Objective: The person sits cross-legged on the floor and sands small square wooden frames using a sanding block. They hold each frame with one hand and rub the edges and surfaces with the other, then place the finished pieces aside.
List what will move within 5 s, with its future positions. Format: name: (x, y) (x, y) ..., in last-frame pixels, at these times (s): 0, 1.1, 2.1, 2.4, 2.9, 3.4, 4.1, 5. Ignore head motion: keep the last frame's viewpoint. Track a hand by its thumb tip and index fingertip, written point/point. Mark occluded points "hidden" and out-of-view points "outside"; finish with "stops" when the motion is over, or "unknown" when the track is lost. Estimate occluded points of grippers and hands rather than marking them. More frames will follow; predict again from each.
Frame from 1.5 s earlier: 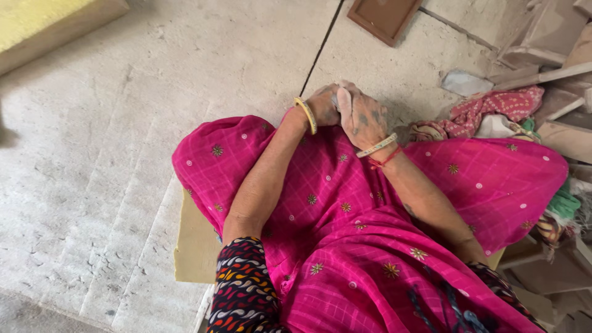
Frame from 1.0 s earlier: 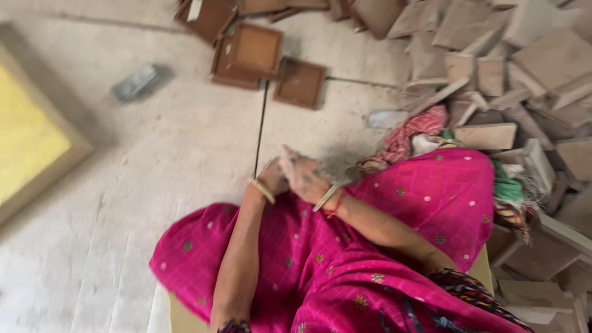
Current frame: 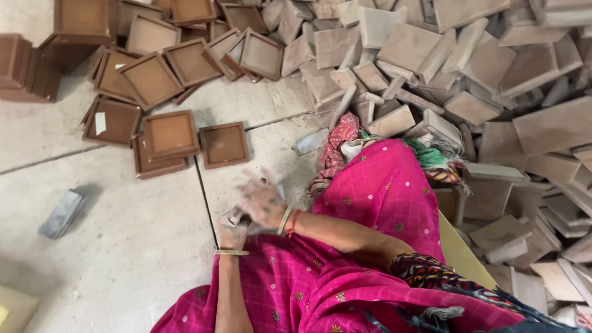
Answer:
small square wooden frame: (242, 220) (270, 195) (272, 195) (262, 201) (257, 187) (247, 182) (255, 170) (249, 173)
pale grey sanding block: hidden (279, 171) (292, 173) (282, 187) (275, 179) (285, 165) (285, 167) (261, 155)
left hand: (252, 209)/(255, 199) (281, 208)/(274, 189) (254, 200)/(257, 186) (239, 207)/(242, 182) (257, 178)/(247, 164) (228, 176)/(222, 174) (274, 198)/(237, 163) (262, 200)/(222, 164)
right hand: (235, 212)/(233, 194) (273, 151)/(270, 170) (271, 150)/(275, 167) (264, 173)/(271, 181) (264, 170)/(267, 156) (270, 152)/(272, 146) (268, 160)/(276, 155) (244, 142)/(251, 136)

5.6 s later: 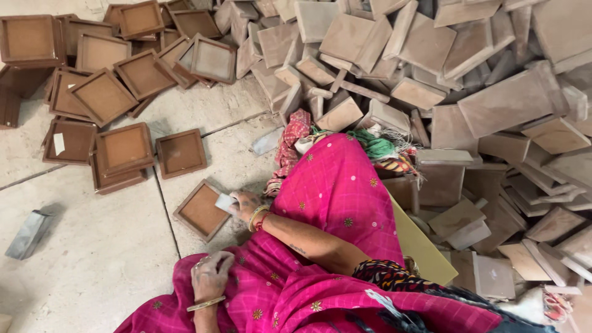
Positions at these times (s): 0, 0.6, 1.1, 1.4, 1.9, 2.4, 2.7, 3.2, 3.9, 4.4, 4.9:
pale grey sanding block: (229, 205) (242, 213) (249, 223) (251, 223) (252, 200) (255, 179) (233, 191) (219, 201) (211, 198) (183, 184) (182, 178)
left hand: (232, 256)/(229, 253) (230, 273)/(208, 261) (242, 275)/(221, 268) (245, 272)/(225, 270) (254, 252)/(233, 264) (213, 226)/(186, 222) (218, 225)/(192, 186) (217, 231)/(180, 196) (202, 227)/(178, 199) (222, 239)/(175, 203) (223, 234)/(171, 199)
right hand: (218, 201)/(219, 187) (233, 210)/(229, 195) (241, 222)/(235, 206) (243, 222)/(240, 205) (249, 201)/(243, 188) (246, 180)/(248, 175) (226, 189)/(227, 183) (216, 202)/(218, 191) (212, 203)/(216, 197) (187, 190)/(202, 186) (174, 187)/(191, 176)

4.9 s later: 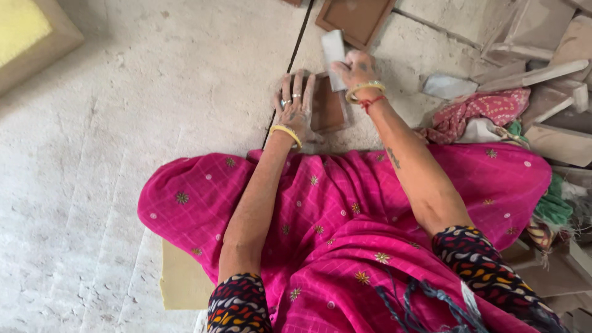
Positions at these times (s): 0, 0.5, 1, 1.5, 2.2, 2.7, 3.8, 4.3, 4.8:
small square wooden frame: (321, 104) (319, 103) (323, 104) (322, 102) (327, 119) (330, 121) (323, 104) (323, 102) (320, 100)
pale grey sanding block: (336, 60) (353, 114) (341, 74) (347, 92) (360, 125) (347, 94) (343, 96) (336, 71) (365, 127)
left hand: (322, 142)/(310, 72) (326, 145)/(315, 71) (322, 145)/(314, 73) (326, 144)/(316, 70) (320, 142)/(314, 81) (327, 156)/(323, 83) (323, 145)/(309, 74) (323, 145)/(309, 72) (324, 138)/(310, 67)
right hand: (323, 63)/(343, 64) (347, 118)/(359, 119) (333, 78)/(352, 85) (336, 87)/(355, 99) (356, 130)/(368, 138) (346, 102)/(357, 108) (337, 95)/(360, 104) (329, 73)/(352, 84) (360, 135)/(378, 138)

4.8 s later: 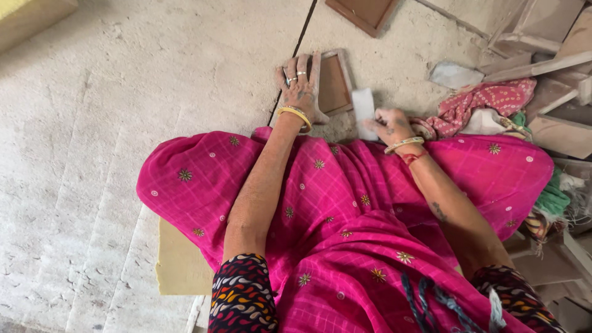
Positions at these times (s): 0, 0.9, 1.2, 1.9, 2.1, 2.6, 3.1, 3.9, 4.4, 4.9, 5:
pale grey sanding block: (365, 114) (357, 116) (362, 103) (353, 82) (344, 89) (342, 82) (347, 73) (358, 96) (326, 31) (329, 37) (326, 31)
left hand: (326, 124)/(314, 52) (326, 121)/(309, 50) (313, 97)/(286, 72) (333, 121)/(313, 54) (319, 122)/(302, 54) (315, 121)/(303, 52) (322, 122)/(311, 54) (320, 126)/(310, 52) (305, 107)/(300, 55) (307, 120)/(298, 54) (307, 120)/(299, 52)
right hand: (360, 122)/(378, 125) (356, 121)/(365, 126) (356, 104)/(369, 112) (354, 92)/(361, 93) (347, 94)/(353, 94) (340, 80)/(349, 81) (342, 68)/(355, 75) (357, 104)/(366, 109) (326, 34)/(335, 36) (326, 41)/(333, 47) (324, 34)/(332, 39)

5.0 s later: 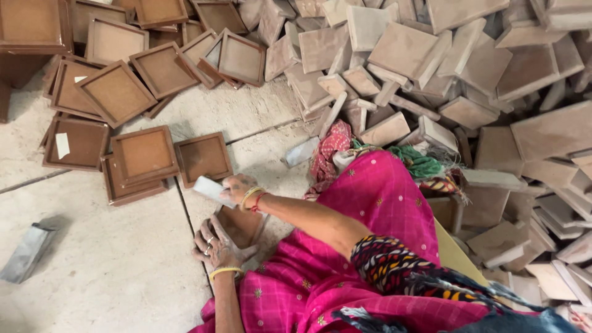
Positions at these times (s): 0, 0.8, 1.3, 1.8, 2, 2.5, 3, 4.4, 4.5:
pale grey sanding block: (214, 191) (269, 204) (259, 214) (256, 215) (240, 209) (229, 198) (216, 193) (221, 198) (206, 193)
left hand: (257, 250)/(210, 216) (256, 249)/(205, 231) (254, 253)/(203, 211) (262, 255)/(204, 225) (261, 253)/(204, 221) (263, 255)/(210, 219) stops
right hand: (213, 195)/(223, 191) (268, 211)/(282, 208) (262, 219)/(271, 214) (260, 218)/(267, 213) (243, 211)/(253, 207) (229, 205)/(248, 200) (220, 201)/(235, 196) (218, 201)/(231, 195) (209, 197)/(222, 188)

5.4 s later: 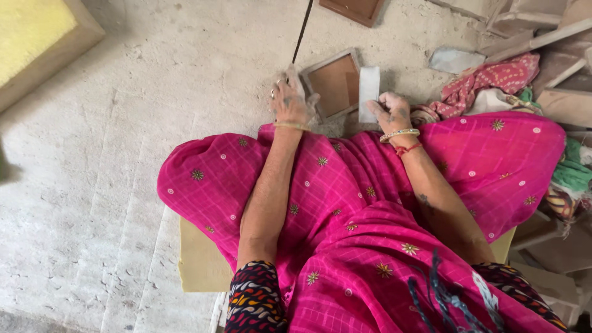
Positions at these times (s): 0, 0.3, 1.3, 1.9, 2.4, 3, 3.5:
small square wooden frame: (332, 86) (336, 85) (340, 85) (335, 78) (312, 101) (316, 91) (320, 91)
pale grey sanding block: (369, 94) (368, 90) (357, 54) (367, 90) (367, 91) (354, 86) (352, 84)
left hand: (322, 98)/(291, 61) (342, 126)/(312, 62) (341, 123)/(313, 56) (331, 82)/(295, 62) (314, 93)/(285, 79) (314, 61)/(301, 55) (321, 60)/(309, 56)
right hand: (365, 98)/(375, 104) (367, 96)/(377, 97) (352, 58)/(364, 64) (363, 91)/(372, 93) (363, 95)/(368, 88) (347, 89)/(356, 82) (336, 85)/(340, 86)

